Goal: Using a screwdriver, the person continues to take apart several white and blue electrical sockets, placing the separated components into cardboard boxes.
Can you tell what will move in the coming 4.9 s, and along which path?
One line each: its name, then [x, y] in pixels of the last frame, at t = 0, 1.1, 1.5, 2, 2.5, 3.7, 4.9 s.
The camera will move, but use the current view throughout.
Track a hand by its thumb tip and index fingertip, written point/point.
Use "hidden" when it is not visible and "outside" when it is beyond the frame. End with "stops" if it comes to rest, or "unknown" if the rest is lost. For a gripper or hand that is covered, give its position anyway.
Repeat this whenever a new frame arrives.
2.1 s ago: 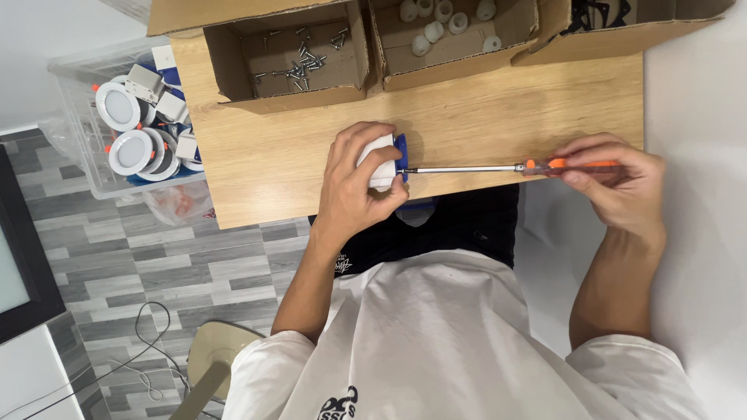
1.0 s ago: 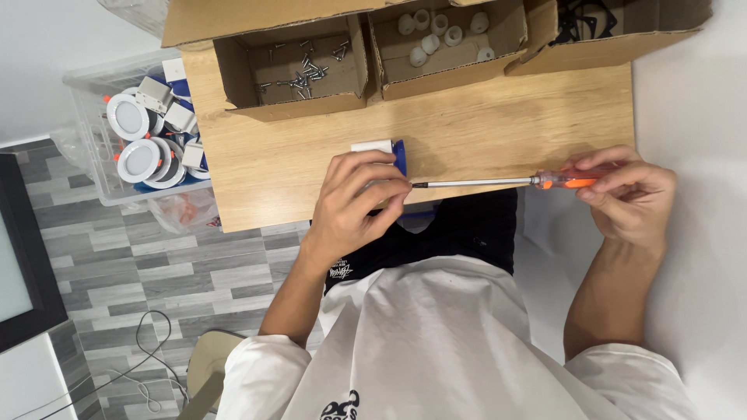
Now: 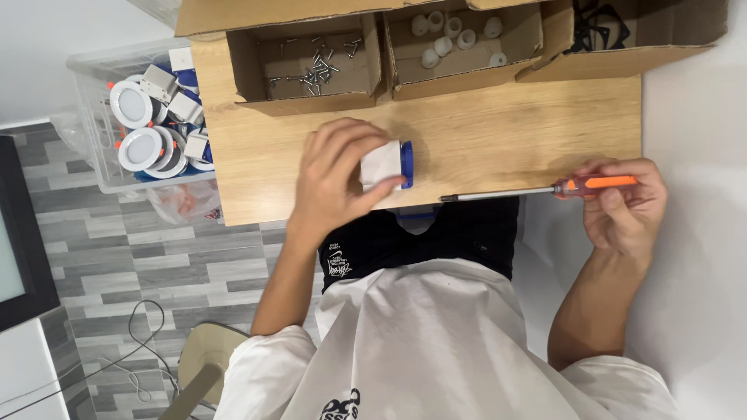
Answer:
orange-handled screwdriver: [542, 190] [525, 185] [522, 189] [517, 190] stops
left hand: [405, 179]/[384, 141] [420, 186]/[401, 172] [419, 189]/[410, 172] [419, 189]/[416, 171] stops
right hand: [609, 191]/[607, 173] [598, 194]/[593, 176] [589, 196]/[584, 178] [581, 182]/[567, 180] [560, 197]/[563, 181] [565, 177]/[559, 170] [567, 182]/[560, 174]

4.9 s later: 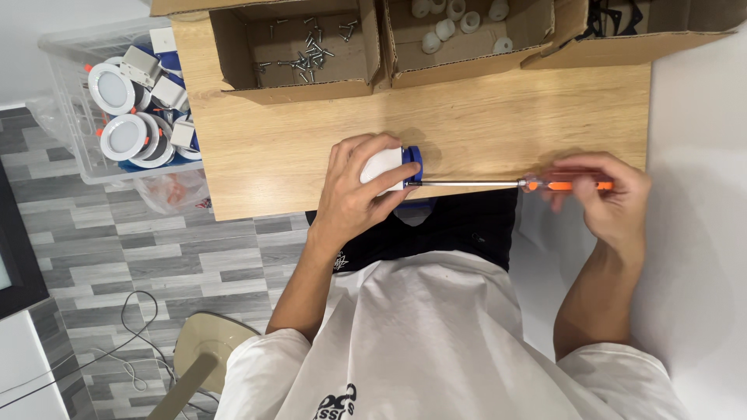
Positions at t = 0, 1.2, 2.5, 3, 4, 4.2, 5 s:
right hand: [570, 177]/[562, 168] [570, 179]/[560, 166] [568, 189]/[565, 167] [560, 193]/[576, 174] [570, 177]/[565, 168] [571, 192]/[573, 173] [581, 192]/[577, 179]

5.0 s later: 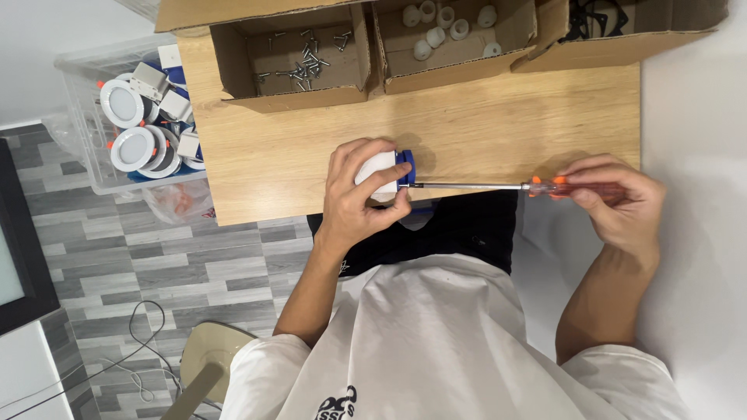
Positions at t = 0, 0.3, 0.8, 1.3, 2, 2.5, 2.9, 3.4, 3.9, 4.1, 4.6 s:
orange-handled screwdriver: [522, 187] [529, 189] [537, 191] [528, 173] [531, 167] [523, 180] [516, 186] [511, 185] stops
small metal screw: [406, 186] [411, 189] [420, 194] [316, 62] hidden hidden hidden hidden hidden hidden hidden
left hand: [406, 180]/[406, 168] [419, 186]/[411, 177] [414, 195]/[417, 203] [317, 58]/[301, 68] [418, 189]/[396, 153] [417, 196]/[397, 177] [413, 195]/[399, 173] [412, 193]/[404, 173] stops
right hand: [575, 190]/[571, 177] [588, 195]/[589, 186] [601, 200]/[602, 190] [588, 186]/[588, 173] [597, 176]/[597, 164] [584, 184]/[584, 172] [575, 189]/[576, 176] [567, 186]/[568, 172] [554, 199]/[558, 182] [549, 199]/[560, 186] [552, 187]/[555, 168]

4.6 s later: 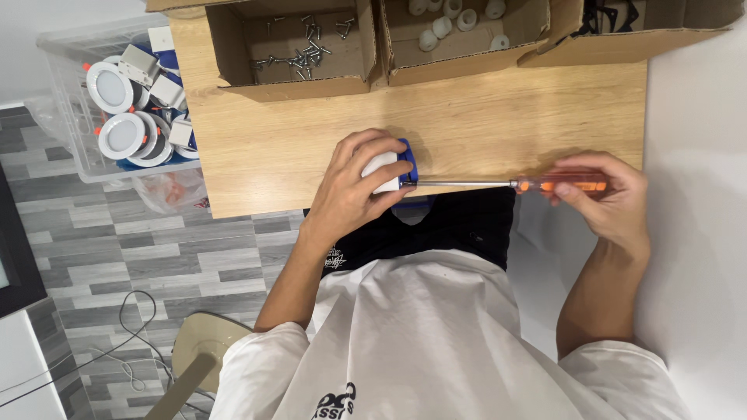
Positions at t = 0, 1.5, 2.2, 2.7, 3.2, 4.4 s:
right hand: [556, 185]/[559, 165] [549, 195]/[566, 174] [551, 197]/[569, 178] [554, 187]/[559, 177] [562, 186]/[559, 171] [553, 198]/[565, 174]

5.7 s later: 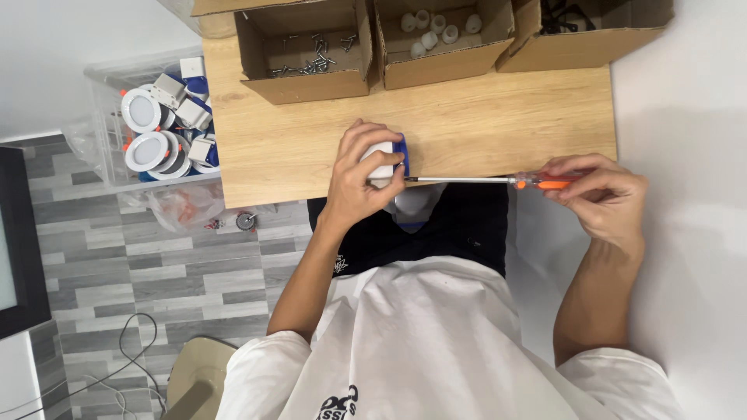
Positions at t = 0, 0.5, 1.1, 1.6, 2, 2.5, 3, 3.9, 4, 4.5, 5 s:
orange-handled screwdriver: [510, 180] [524, 145] [492, 118] [479, 106] [479, 105] [469, 100] [469, 100] [469, 100] [469, 100] [474, 94] [530, 75]
blue socket with black core: [402, 155] [403, 157] [403, 157] [408, 151] [436, 131] [418, 127] [451, 58] outside outside outside outside
small metal screw: [406, 178] [347, 74] hidden hidden hidden hidden hidden hidden hidden hidden hidden
left hand: [403, 163]/[400, 163] [343, 77]/[341, 78] [412, 151]/[407, 126] [413, 178]/[421, 135] [442, 162]/[460, 113] [409, 163]/[425, 90] [428, 94]/[468, 13] [294, 37]/outside [261, 34]/outside outside outside
right hand: [546, 195]/[563, 199] [558, 167]/[576, 165] [520, 130]/[533, 109] [502, 116]/[511, 101] [500, 118]/[510, 100] [455, 103]/[448, 88] [484, 25]/[475, 29] outside outside [440, 119]/[441, 96] [510, 100]/[497, 85]

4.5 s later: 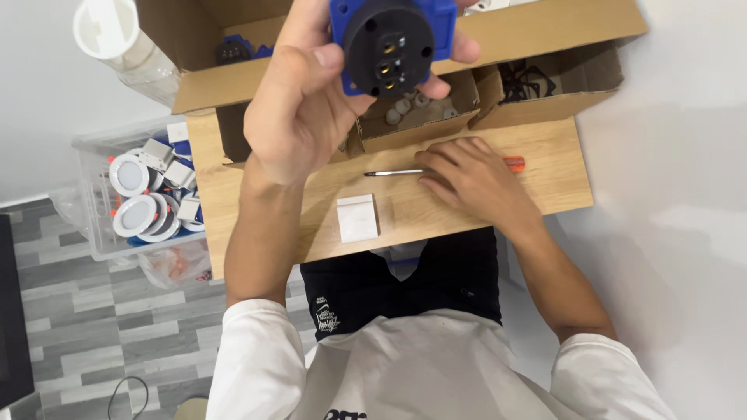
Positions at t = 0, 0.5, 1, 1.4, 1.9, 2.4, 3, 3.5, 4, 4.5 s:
orange-handled screwdriver: [446, 169] [495, 157] [450, 73] [436, 23] [441, 15] [479, 19] [458, 21] [460, 32] [485, 32] [457, 41]
blue socket with black core: [391, 41] [321, 69] [241, 79] [230, 45] [253, 39] [266, 41] [241, 43] [255, 42] [264, 40] [239, 41]
left hand: [341, 52]/outside [284, 53]/outside [203, 39]/[291, 13] outside outside outside outside outside outside outside
right hand: [419, 179]/[418, 158] [483, 161]/[469, 150] [467, 45]/[445, 77] [446, 31]/[441, 46] [471, 21]/[422, 62] [456, 37]/[426, 63] [455, 38]/[414, 75] [428, 44]/[414, 74] [448, 38]/[415, 72] [448, 40]/[399, 75]

